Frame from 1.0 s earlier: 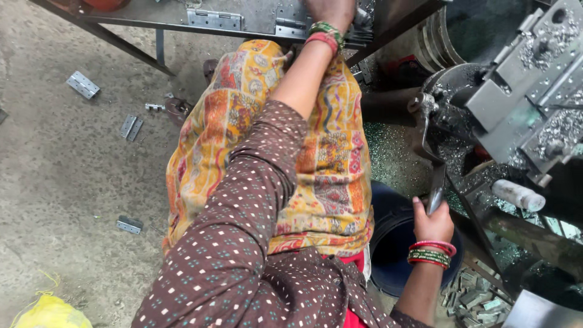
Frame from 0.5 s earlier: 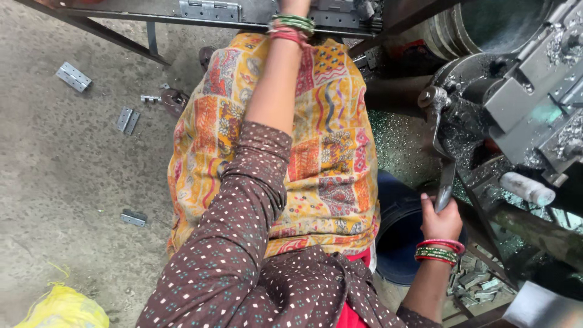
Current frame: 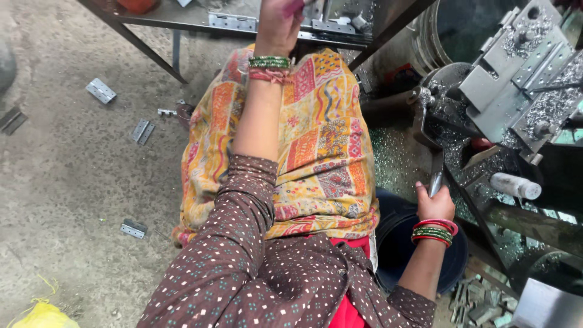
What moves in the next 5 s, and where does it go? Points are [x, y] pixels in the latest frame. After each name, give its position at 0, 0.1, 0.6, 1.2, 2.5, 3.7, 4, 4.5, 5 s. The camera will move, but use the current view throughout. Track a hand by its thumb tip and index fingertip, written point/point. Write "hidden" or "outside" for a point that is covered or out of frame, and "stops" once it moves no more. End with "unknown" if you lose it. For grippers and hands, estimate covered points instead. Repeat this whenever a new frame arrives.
steel butt hinge: hidden [307, 5] [209, 36] [187, 72] hidden [510, 109] [513, 102] [508, 103] [514, 108]
metal machine lever handle: [436, 175] [435, 176] [443, 185] [452, 178] [445, 173] [456, 175] [455, 174] [457, 171] [438, 176]
left hand: outside [299, 4]/outside [200, 40]/[195, 27] [182, 65]/[177, 51] unknown
right hand: [418, 182]/[429, 190] [417, 184]/[427, 191] [422, 184]/[435, 198] [430, 181]/[452, 185] [428, 183]/[441, 193] [437, 181]/[456, 188] [434, 180]/[457, 187] [437, 178]/[460, 185] [423, 183]/[439, 191]

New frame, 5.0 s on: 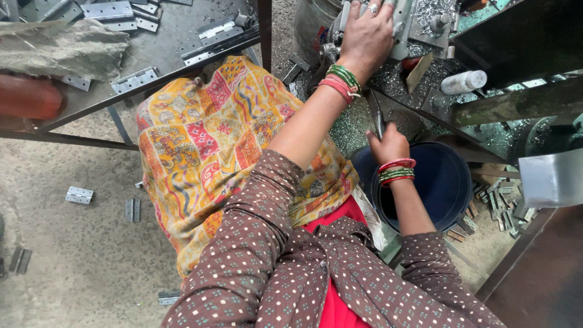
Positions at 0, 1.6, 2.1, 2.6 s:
metal machine lever handle: [378, 117] [390, 107] [378, 121] [388, 112]
right hand: [367, 130]/[387, 130] [373, 122]/[398, 115] [366, 132]/[385, 125] [373, 122]/[396, 119]

